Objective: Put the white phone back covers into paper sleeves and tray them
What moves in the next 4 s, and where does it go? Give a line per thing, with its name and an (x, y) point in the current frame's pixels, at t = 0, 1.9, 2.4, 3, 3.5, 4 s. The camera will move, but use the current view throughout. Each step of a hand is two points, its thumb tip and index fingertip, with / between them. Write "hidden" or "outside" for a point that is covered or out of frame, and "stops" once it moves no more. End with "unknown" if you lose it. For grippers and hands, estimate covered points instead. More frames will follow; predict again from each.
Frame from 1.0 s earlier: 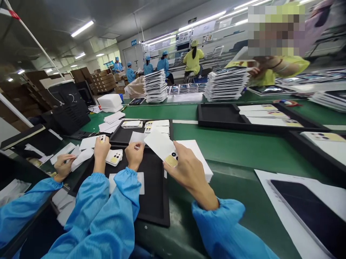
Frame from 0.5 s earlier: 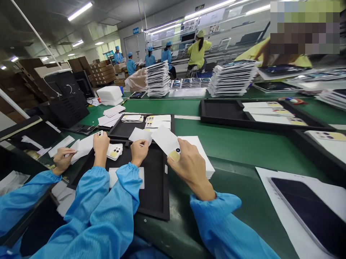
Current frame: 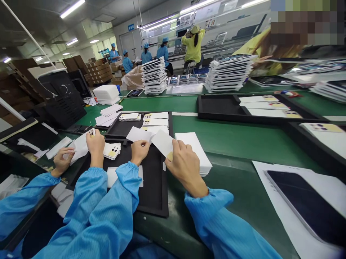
white phone back cover: (164, 144) (148, 144) (159, 142) hidden hidden hidden
white paper sleeve: (139, 135) (146, 141) (156, 141) (123, 177) (121, 181) (126, 179)
sleeved phone back covers: (124, 176) (124, 176) (124, 176) hidden hidden (131, 181)
right hand: (170, 156)/(172, 143) (156, 154)/(164, 139) (166, 147)/(168, 143) (136, 171)/(131, 167) (135, 185)/(138, 174) (140, 181)/(137, 173)

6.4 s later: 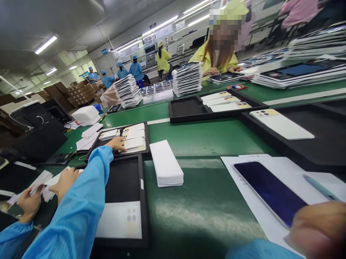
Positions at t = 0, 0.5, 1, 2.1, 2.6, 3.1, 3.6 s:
white phone back cover with blue inside: (133, 144) (125, 129) (120, 153) (158, 126) (174, 116) (176, 116) (139, 151)
white paper sleeve: hidden hidden hidden hidden hidden (165, 158) (117, 149)
left hand: (126, 152)/(126, 140) (126, 139)/(134, 133) (131, 154)/(133, 148) (156, 174)/(155, 168) (163, 174)/(166, 174) (153, 166)/(156, 168) (118, 155)/(119, 156)

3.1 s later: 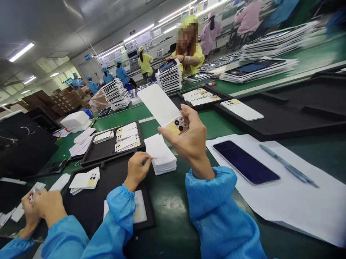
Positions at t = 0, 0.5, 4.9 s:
white phone back cover with blue inside: (163, 109) (135, 145) hidden
white paper sleeve: (158, 148) (111, 149) (116, 207)
left hand: (149, 157)/(152, 158) (115, 153)/(117, 154) unknown
right hand: (160, 128)/(178, 105) (141, 154)/(142, 136) (131, 197)/(127, 195)

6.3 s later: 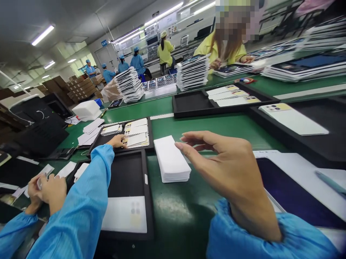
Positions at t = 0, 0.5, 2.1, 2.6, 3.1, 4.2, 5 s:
white phone back cover with blue inside: (135, 140) (134, 139) (138, 157) (142, 157) (146, 169) (243, 99) (219, 109)
white paper sleeve: hidden hidden hidden hidden hidden (171, 156) (160, 153)
right hand: (180, 142)/(180, 140) (174, 145)/(174, 143) (136, 153)/(142, 152) (152, 177)/(140, 160) (161, 193)/(133, 154) (245, 126)/(206, 116) (212, 136)/(195, 121)

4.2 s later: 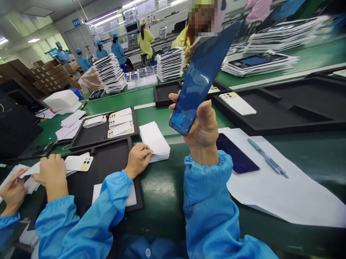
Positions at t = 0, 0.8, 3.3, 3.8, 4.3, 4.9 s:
white phone back cover with blue inside: (204, 79) (188, 87) (126, 145) (124, 146) (124, 149) (127, 145)
white paper sleeve: (154, 140) (144, 138) (107, 133) (108, 134) (109, 134) (101, 142)
left hand: (153, 153)/(154, 153) (147, 153)/(149, 152) (117, 142)/(119, 142) unknown
right hand: (205, 98)/(180, 96) (183, 109)/(171, 101) (129, 152)/(131, 143) (127, 154)/(130, 145) (128, 157)/(131, 148) (128, 153)/(134, 144)

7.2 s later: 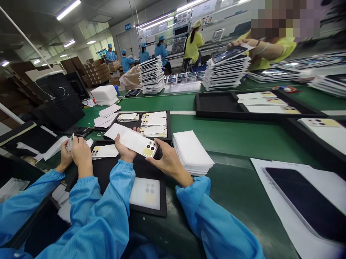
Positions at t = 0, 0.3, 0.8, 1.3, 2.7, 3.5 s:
white phone back cover with blue inside: (139, 143) (143, 143) (146, 139) (151, 140) hidden hidden
white paper sleeve: (118, 134) (131, 135) (142, 136) (150, 139) (139, 189) (139, 189)
left hand: (118, 130)/(127, 127) (134, 134)/(143, 131) (143, 137)/(151, 132) (132, 130)/(134, 127) (135, 164)/(133, 161) (143, 135)/(142, 125)
right hand: (149, 158)/(153, 139) (147, 155)/(153, 139) (154, 147)/(161, 137) (159, 146)/(160, 142) (180, 141)/(178, 142) (246, 113)/(238, 117)

